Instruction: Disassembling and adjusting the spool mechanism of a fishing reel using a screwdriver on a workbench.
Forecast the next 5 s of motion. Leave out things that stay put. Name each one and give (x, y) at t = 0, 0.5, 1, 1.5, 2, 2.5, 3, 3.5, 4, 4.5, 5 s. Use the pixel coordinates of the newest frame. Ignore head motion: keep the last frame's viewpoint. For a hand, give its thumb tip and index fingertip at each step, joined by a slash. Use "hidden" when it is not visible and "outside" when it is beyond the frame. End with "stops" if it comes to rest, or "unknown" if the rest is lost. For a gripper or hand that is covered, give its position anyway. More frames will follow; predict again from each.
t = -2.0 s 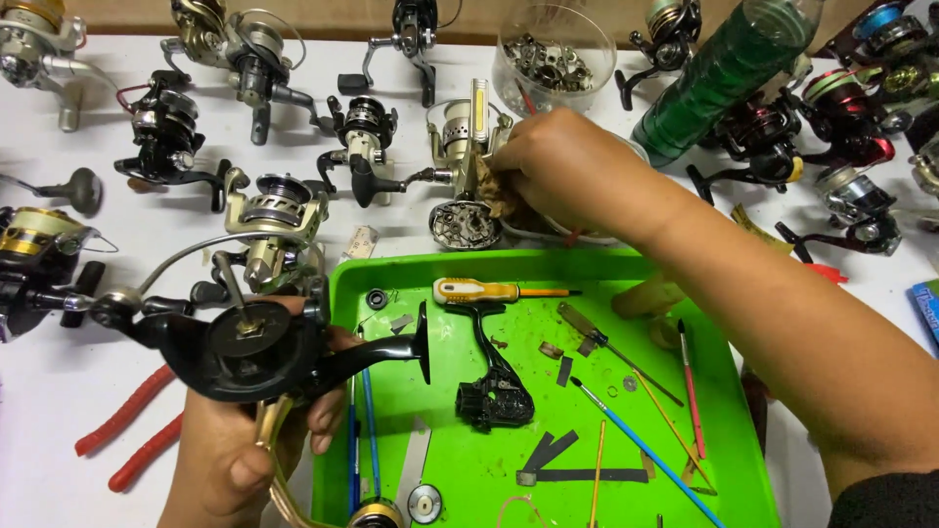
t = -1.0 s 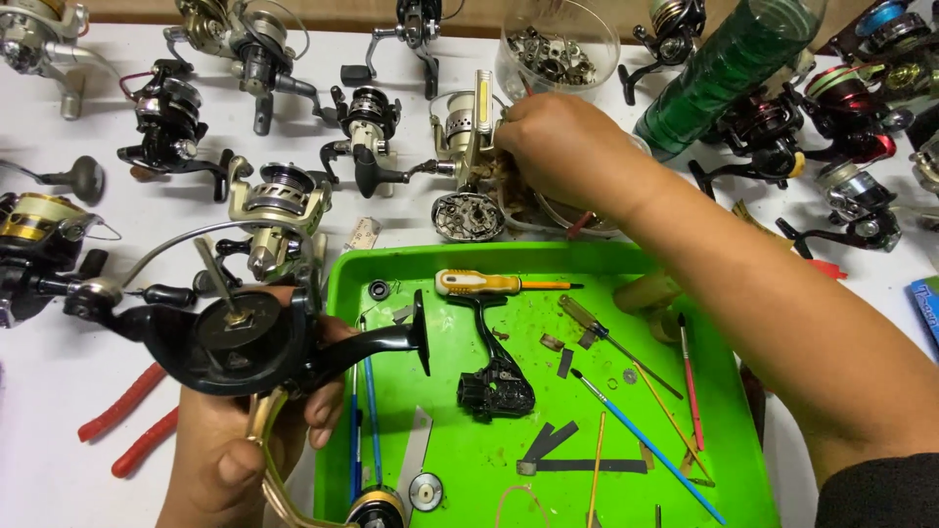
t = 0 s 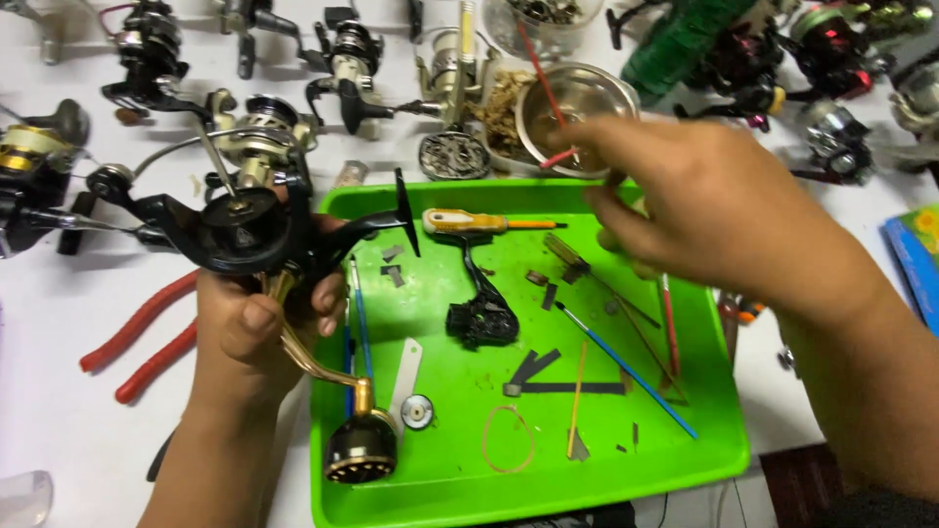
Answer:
black fishing reel with gold handle: (271, 257) (309, 186) (306, 169) (406, 231) (424, 250) (406, 252) (409, 285) (410, 297) (443, 319) (415, 326) (382, 312)
black reel rotor with wire bail: (227, 235) (267, 142) (296, 113) (373, 194) (396, 239) (389, 249) (397, 295) (398, 307) (440, 331) (409, 338) (371, 322)
short silver offset ring wrench: hidden (788, 286) (788, 286) (772, 239) (700, 253) (517, 288) (472, 341) (484, 341) (540, 338) (523, 360) (463, 363)
left hand: (270, 308)/(286, 198) (255, 222)/(329, 148) (257, 241)/(313, 117) (402, 271)/(408, 170) (471, 268)/(431, 176) (442, 253)/(404, 194) (432, 242)/(385, 225) (448, 266)/(388, 212) (497, 333)/(481, 271) (481, 309)/(447, 263) (427, 269)/(375, 240)
right hand: (603, 194)/(561, 141) (826, 256)/(820, 218) (846, 279)/(842, 257) (782, 260)/(767, 255) (894, 226)/(905, 148) (579, 343)/(535, 276) (512, 392)/(475, 329) (527, 396)/(496, 330) (584, 331)/(526, 308) (594, 365)/(536, 331) (518, 411)/(470, 345)

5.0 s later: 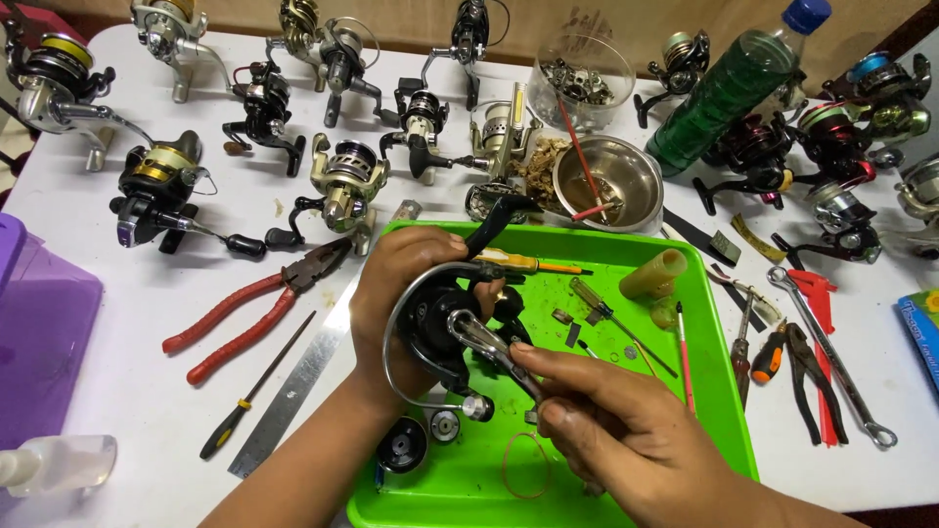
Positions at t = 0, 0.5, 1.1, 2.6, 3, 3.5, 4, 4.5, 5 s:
black fishing reel with gold handle: (452, 311) (459, 316) (473, 317) (527, 309) (618, 343) (681, 301) (664, 318) (670, 318) (551, 303)
black reel rotor with wire bail: (443, 318) (451, 323) (465, 324) (521, 272) (618, 312) (689, 275) (669, 293) (679, 294) (541, 286)
short silver offset ring wrench: (511, 364) (520, 353) (538, 355) hidden (868, 471) stops
left hand: (490, 282)/(456, 252) (499, 295)/(488, 268) (520, 321)/(499, 254) (546, 283)/(556, 247) (615, 328)/(630, 290) (590, 462)/(601, 412) (645, 508)/(651, 434) (613, 499)/(620, 348) (579, 359)/(575, 256)
right hand: (552, 415)/(514, 354) (558, 400)/(523, 354) (585, 390)/(547, 348) (766, 359)/(721, 288) (816, 343)/(770, 426) (856, 292)/(791, 365) (796, 318)/(756, 392) (821, 336)/(790, 413) (750, 361)/(682, 294)

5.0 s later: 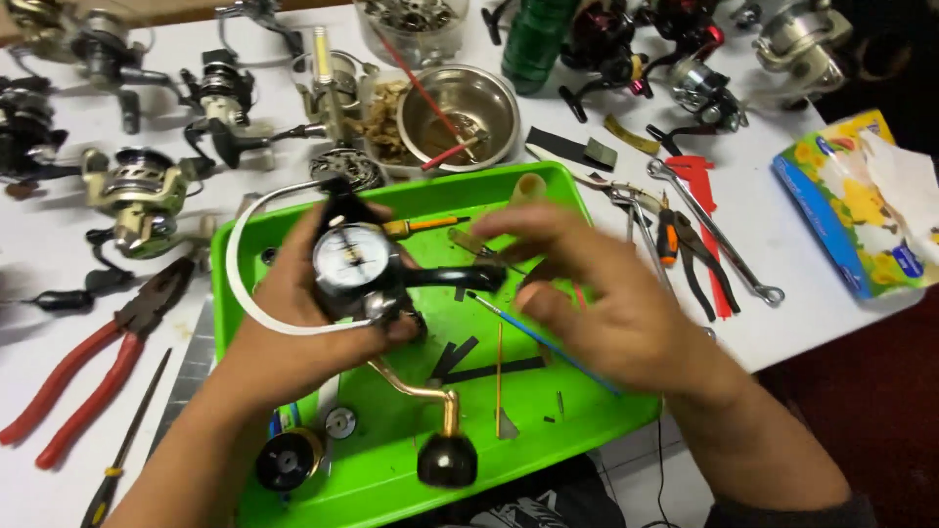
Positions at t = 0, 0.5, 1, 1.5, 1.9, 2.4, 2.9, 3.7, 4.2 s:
black fishing reel with gold handle: (370, 279) (302, 274) (311, 293) (349, 313) (359, 319) (358, 326) (310, 302) (361, 352) (344, 321)
black reel rotor with wire bail: (352, 264) (275, 265) (291, 285) (341, 312) (352, 316) (352, 323) (300, 302) (352, 347) (334, 320)
short silver offset ring wrench: (648, 246) (648, 246) (578, 265) (428, 305) (408, 308) (407, 301) (366, 309) (415, 317) (386, 290)
left hand: (414, 329)/(387, 219) (358, 299)/(283, 225) (367, 313)/(302, 243) (385, 358)/(354, 269) (386, 364)/(367, 261) (380, 372)/(374, 272) (371, 330)/(314, 256) (383, 414)/(402, 291) (374, 360)/(350, 275)
right hand: (526, 297)/(479, 236) (666, 281)/(670, 260) (783, 224)/(758, 264) (493, 307)/(459, 268) (469, 315)/(423, 279) (471, 299)/(419, 269) (436, 341)/(387, 280) (448, 300)/(446, 301) (426, 278)/(418, 270)

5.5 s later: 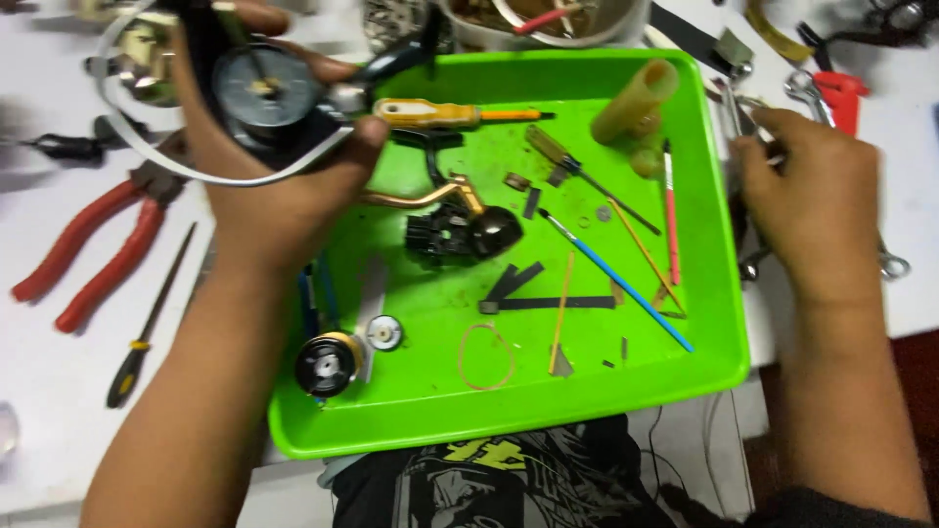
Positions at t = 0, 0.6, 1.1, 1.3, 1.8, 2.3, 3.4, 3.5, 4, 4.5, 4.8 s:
black fishing reel with gold handle: (293, 117) (383, 143) (383, 148) (387, 153) (388, 158) (383, 160) (383, 165) (384, 166) (393, 158) (317, 118) (394, 179)
black reel rotor with wire bail: (267, 95) (362, 127) (377, 134) (379, 138) (381, 142) (376, 147) (376, 152) (377, 153) (389, 154) (295, 101) (379, 171)
short silver offset ring wrench: (735, 132) hidden hidden hidden hidden (788, 174) stops
left hand: (380, 112)/(248, 17) (427, 154)/(314, 30) (409, 161)/(354, 33) (414, 157)/(366, 43) (403, 165)/(374, 47) (408, 165)/(377, 52) (421, 180)/(388, 62) (425, 182)/(395, 64) (451, 194)/(384, 61) (410, 138)/(285, 33) (454, 232)/(420, 129)
right hand: (742, 142)/(749, 112) (369, 116)/(366, 92) (390, 108)/(419, 128) (399, 108)/(463, 139) (383, 127)/(448, 127) (393, 138)/(421, 126) (398, 141)/(423, 143) (394, 143)/(426, 149) (486, 96)/(513, 98) (555, 206)/(551, 177) (413, 303)/(290, 52)

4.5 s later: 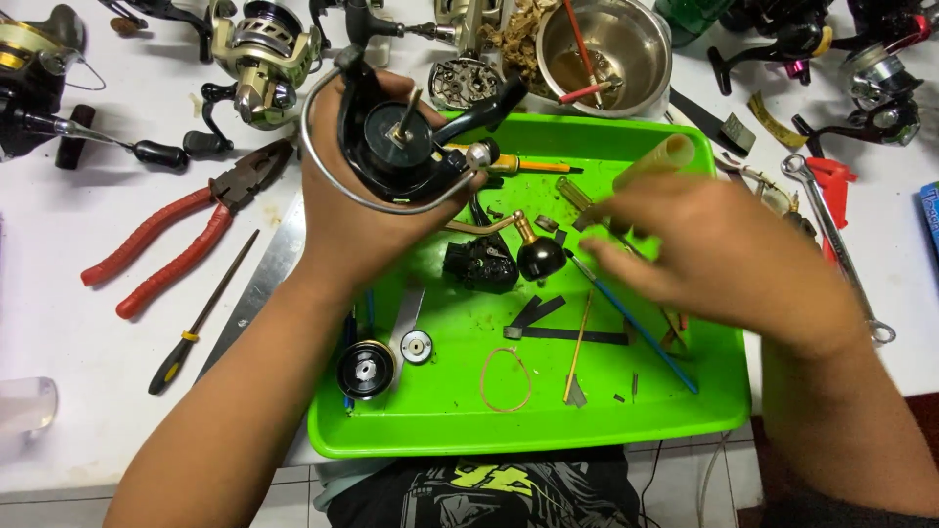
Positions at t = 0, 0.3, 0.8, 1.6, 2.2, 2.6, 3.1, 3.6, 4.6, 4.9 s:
black fishing reel with gold handle: (411, 158) (461, 213) (471, 231) (434, 190) (444, 219) (440, 244) (466, 271) stops
black reel rotor with wire bail: (396, 144) (449, 205) (471, 221) (600, 314) (701, 224) (692, 245) (679, 267) (676, 264) (641, 263) (639, 260)
left hand: (481, 181)/(398, 93) (505, 262)/(487, 175) (514, 279)/(501, 200) (485, 194)/(455, 189) (500, 223)/(490, 205) (494, 248)/(494, 232) (517, 293)/(520, 272) (517, 294)/(518, 286) (505, 303)/(511, 289) (506, 299)/(512, 288)
right hand: (589, 249)/(585, 224) (490, 310)/(444, 115) (476, 276)/(414, 140) (593, 362)/(576, 256) (786, 172)/(684, 150) (765, 188)/(658, 155) (754, 191)/(645, 162) (725, 193)/(629, 170) (685, 207)/(593, 193) (683, 206)/(591, 192)

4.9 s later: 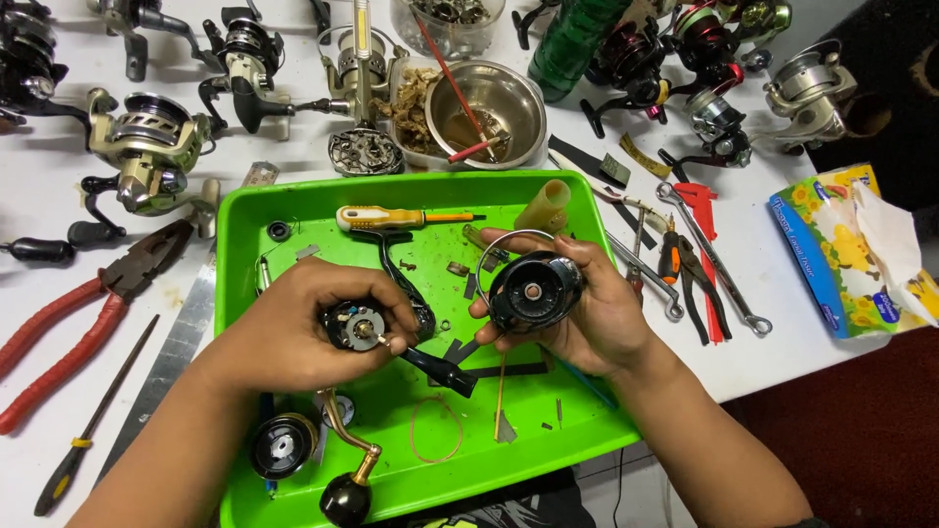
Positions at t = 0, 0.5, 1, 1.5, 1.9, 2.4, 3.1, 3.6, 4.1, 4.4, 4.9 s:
black fishing reel with gold handle: (364, 330) (375, 334) (389, 343) (384, 327) (367, 284) (369, 283) (337, 260) (279, 228) (267, 230) (261, 232) (227, 220)
black reel rotor with wire bail: (533, 292) (508, 303) (475, 347) (456, 323) (436, 271) (432, 248) (406, 217) (322, 168) (304, 162) (297, 164) (252, 152)
left hand: (408, 347)/(412, 336) (407, 357)/(444, 290) (428, 379)/(460, 318) (420, 358)/(428, 324) (416, 304)/(402, 286) (416, 298)/(401, 278) (391, 264)/(378, 242) (323, 202)/(304, 192) (307, 204)/(280, 194) (302, 204)/(280, 195) (264, 198)/(241, 181)
right hand: (559, 241)/(484, 236) (543, 248)/(481, 244) (491, 279)/(438, 272) (532, 263)/(461, 249) (494, 312)/(478, 269) (430, 262)/(444, 273) (471, 233)/(486, 230) (535, 367)/(536, 359) (532, 350)/(535, 343) (551, 335)/(555, 321) (469, 257)/(456, 245)

